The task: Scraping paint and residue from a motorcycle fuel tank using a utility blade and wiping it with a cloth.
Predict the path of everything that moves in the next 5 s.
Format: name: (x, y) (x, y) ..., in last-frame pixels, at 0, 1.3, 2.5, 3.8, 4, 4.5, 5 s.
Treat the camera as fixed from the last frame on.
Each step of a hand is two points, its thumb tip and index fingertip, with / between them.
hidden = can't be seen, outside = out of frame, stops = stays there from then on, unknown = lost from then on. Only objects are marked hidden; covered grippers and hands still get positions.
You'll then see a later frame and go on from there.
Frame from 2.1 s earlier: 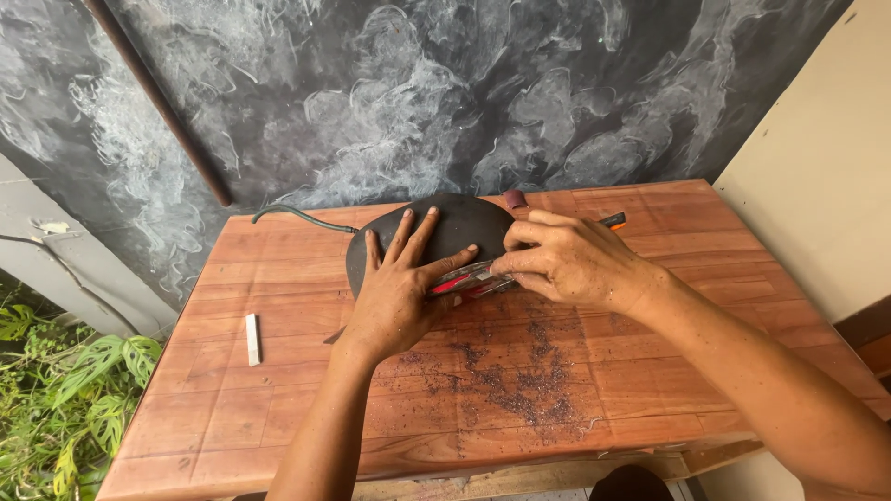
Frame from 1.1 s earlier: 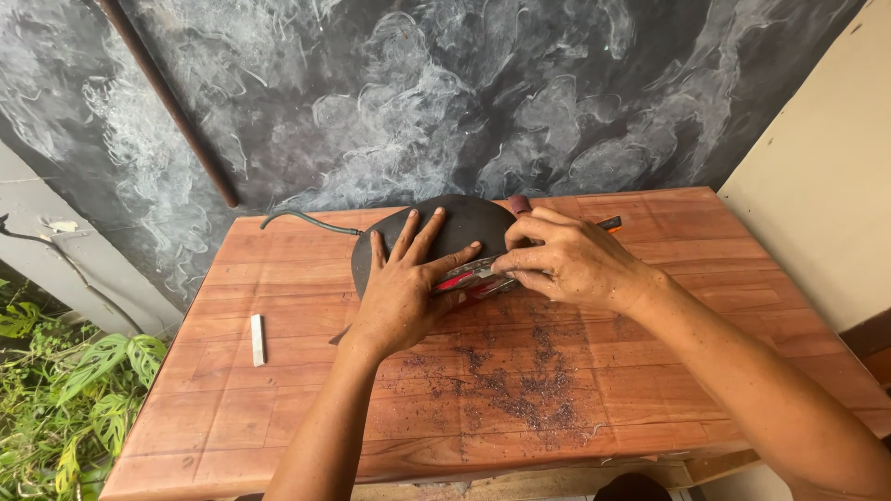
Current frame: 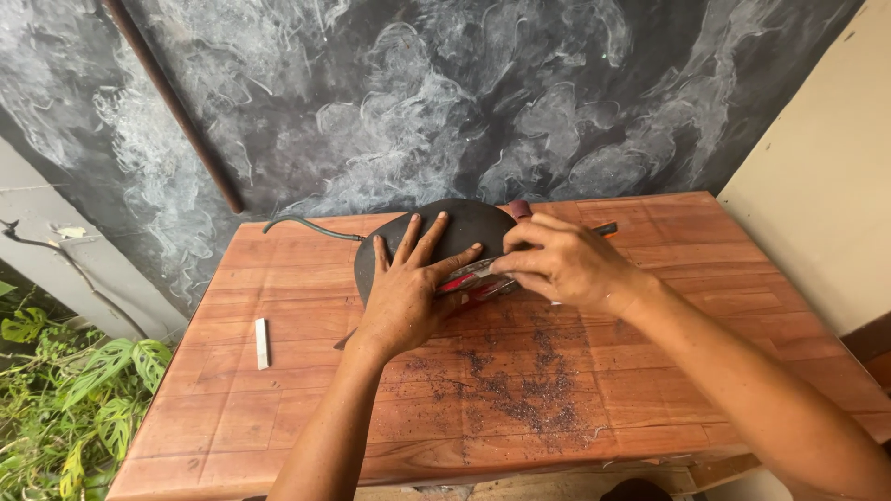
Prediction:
black and red motorcycle fuel tank with hose: (441, 250) (440, 252) (438, 249) (440, 250) (443, 254) (458, 260) (456, 260)
orange utility knife: (558, 245) (555, 248) (547, 248) (550, 252) (531, 278) (526, 332) (524, 353)
left hand: (466, 297)/(481, 246) (467, 301)/(482, 249) (463, 295)/(477, 242) (454, 312)/(471, 263) (464, 318)/(480, 269) (476, 319)/(492, 273) (474, 322)/(492, 273)
right hand: (507, 267)/(499, 271) (506, 273)/(497, 273) (501, 272)/(487, 270) (499, 273)/(486, 274) (512, 275)/(507, 262) (517, 294)/(512, 291) (508, 297)/(501, 296)

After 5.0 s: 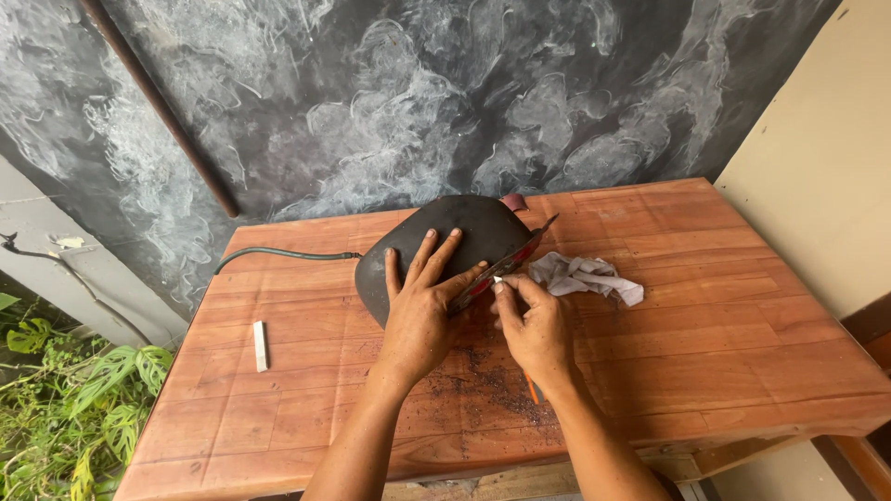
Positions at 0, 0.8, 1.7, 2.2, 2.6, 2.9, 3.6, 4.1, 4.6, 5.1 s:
orange utility knife: (518, 344) (514, 362) (516, 349) (515, 337) (503, 352) (500, 357) (507, 329) (500, 340) (516, 345) (517, 353)
left hand: (468, 315)/(484, 265) (476, 306)/(482, 261) (472, 302)/(480, 255) (443, 323)/(454, 259) (443, 319)/(459, 267) (447, 317)/(461, 264) (444, 314)/(456, 259) (443, 314)/(454, 258) (450, 325)/(464, 263) (447, 324)/(466, 263)
right hand: (501, 288)/(494, 288) (482, 296)/(476, 291) (495, 289)/(488, 285) (491, 275)/(486, 273) (472, 295)/(465, 292) (467, 297)/(459, 292) (488, 272)/(480, 270) (469, 285)/(461, 282) (487, 276)/(480, 277) (481, 291)/(473, 288)

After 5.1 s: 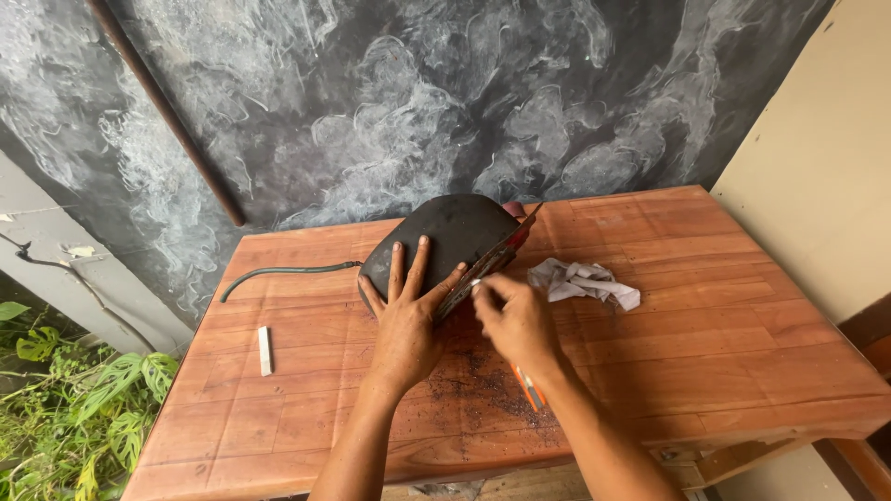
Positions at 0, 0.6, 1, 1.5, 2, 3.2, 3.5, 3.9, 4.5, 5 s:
orange utility knife: (514, 356) (517, 353) (529, 343) (525, 348) (518, 359) (514, 361) (510, 365) (558, 318) (545, 255) (541, 252)
right hand: (478, 296)/(470, 293) (479, 293)/(472, 293) (502, 278)/(494, 279) (496, 285)/(490, 287) (482, 297)/(476, 294) (484, 295)/(478, 295) (475, 308)/(467, 310) (525, 289)/(507, 279) (505, 283)/(494, 282) (496, 281)/(499, 285)

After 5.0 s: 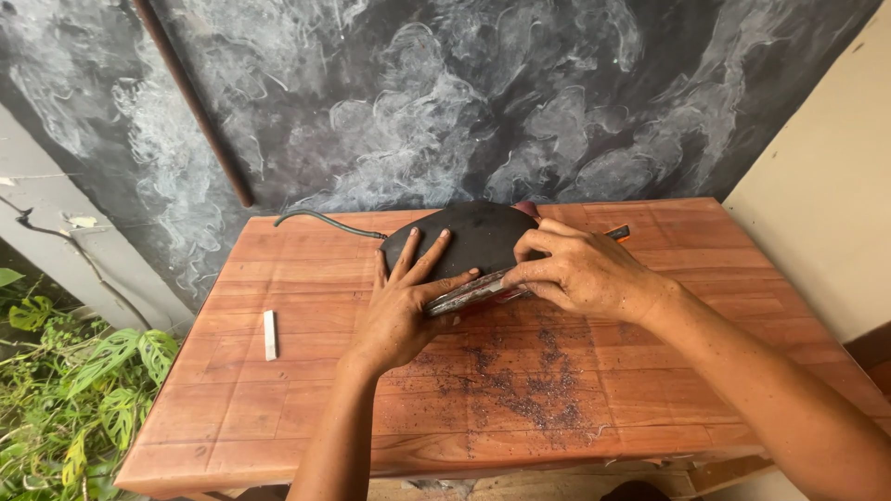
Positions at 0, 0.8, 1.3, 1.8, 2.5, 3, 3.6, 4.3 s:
orange utility knife: (568, 255) (566, 254) (567, 255) (565, 254) (556, 245) (555, 253) (557, 239) (555, 240)
right hand: (520, 280)/(521, 285) (518, 282)/(515, 283) (518, 282)/(518, 283) (514, 284)/(513, 286) (507, 276)/(508, 279) (502, 278)/(498, 280) (510, 266)/(508, 269) (506, 269)/(503, 266)

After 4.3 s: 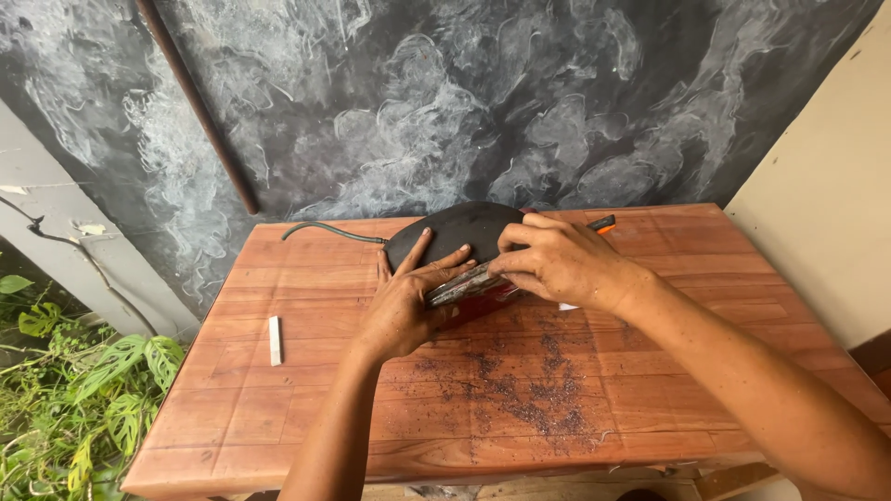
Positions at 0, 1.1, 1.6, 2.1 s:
orange utility knife: (557, 245) (542, 249) (538, 244) (535, 242)
right hand: (508, 273)/(505, 270) (495, 273)/(490, 277) stops

